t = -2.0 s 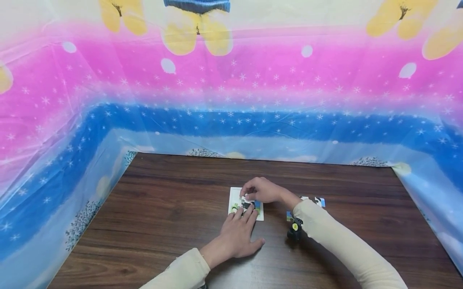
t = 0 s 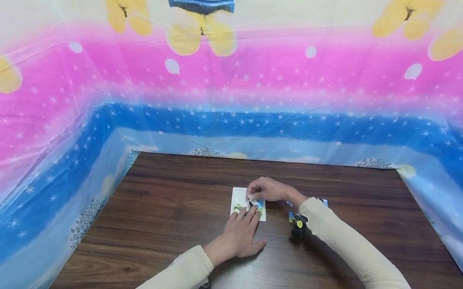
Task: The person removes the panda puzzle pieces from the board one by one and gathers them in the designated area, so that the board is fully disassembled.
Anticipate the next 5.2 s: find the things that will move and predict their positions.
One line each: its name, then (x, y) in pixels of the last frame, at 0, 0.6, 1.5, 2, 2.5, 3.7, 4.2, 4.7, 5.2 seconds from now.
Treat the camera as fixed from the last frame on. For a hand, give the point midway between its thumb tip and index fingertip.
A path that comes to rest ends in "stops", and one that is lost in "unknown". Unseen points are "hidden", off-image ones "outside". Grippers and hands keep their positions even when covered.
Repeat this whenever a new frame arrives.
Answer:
black and white puzzle piece: (250, 203) (251, 203) (252, 203) (252, 203) (256, 193) (309, 212) (312, 219) stops
right hand: (244, 196) (245, 196) (245, 196) (245, 196) (248, 188) (300, 204) (300, 209) (299, 207) (284, 198)

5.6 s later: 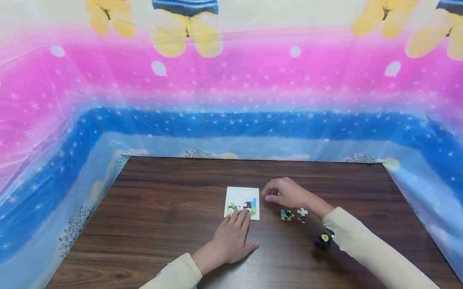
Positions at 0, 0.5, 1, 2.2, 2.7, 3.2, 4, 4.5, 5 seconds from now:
blue, black and white puzzle piece: (250, 204) (250, 204) (251, 204) (251, 202) (277, 199) (304, 208) (319, 217) stops
right hand: (258, 194) (246, 193) (243, 196) (246, 193) (268, 192) (295, 200) (308, 209) (302, 201) (271, 194)

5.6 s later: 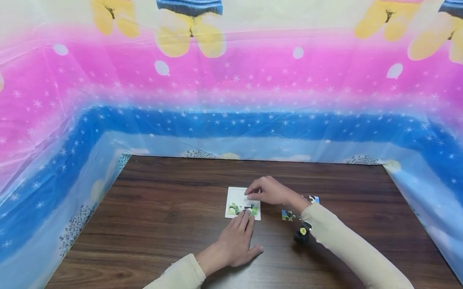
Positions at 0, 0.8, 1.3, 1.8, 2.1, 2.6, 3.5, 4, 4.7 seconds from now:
light green corner puzzle piece: (234, 210) (234, 210) (234, 210) (233, 209) (234, 209) (233, 206) (292, 202) (320, 215) (297, 230)
right hand: (241, 193) (228, 201) (227, 204) (227, 203) (227, 203) (227, 199) (284, 195) (311, 207) (288, 220)

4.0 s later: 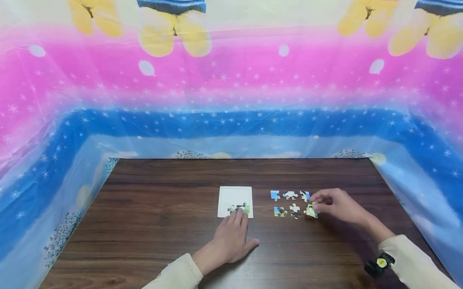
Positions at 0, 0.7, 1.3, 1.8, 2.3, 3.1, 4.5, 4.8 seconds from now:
light green corner puzzle piece: (311, 210) (289, 226) (284, 229) stops
black and green puzzle piece: (236, 208) (236, 208) (236, 208) (236, 208) (236, 208) (237, 210) (244, 195) (261, 196)
right hand: (302, 202) (280, 216) (275, 221) (272, 210) (250, 198) (228, 201) (237, 188) (253, 191)

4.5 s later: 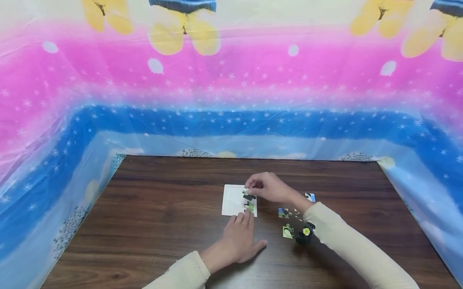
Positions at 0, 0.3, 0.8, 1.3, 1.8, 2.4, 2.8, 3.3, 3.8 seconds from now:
black and green puzzle piece: (249, 195) (266, 196) (295, 214) (305, 231) (306, 234) (304, 234) (304, 234) (304, 234) hidden
left hand: (254, 222) (252, 220) (250, 217) (248, 217) (246, 214) (237, 214) (234, 213) (231, 209) (230, 210)
right hand: (242, 188) (258, 191) (283, 208) (294, 224) (293, 222) (279, 213) (261, 203) (246, 197) (241, 200)

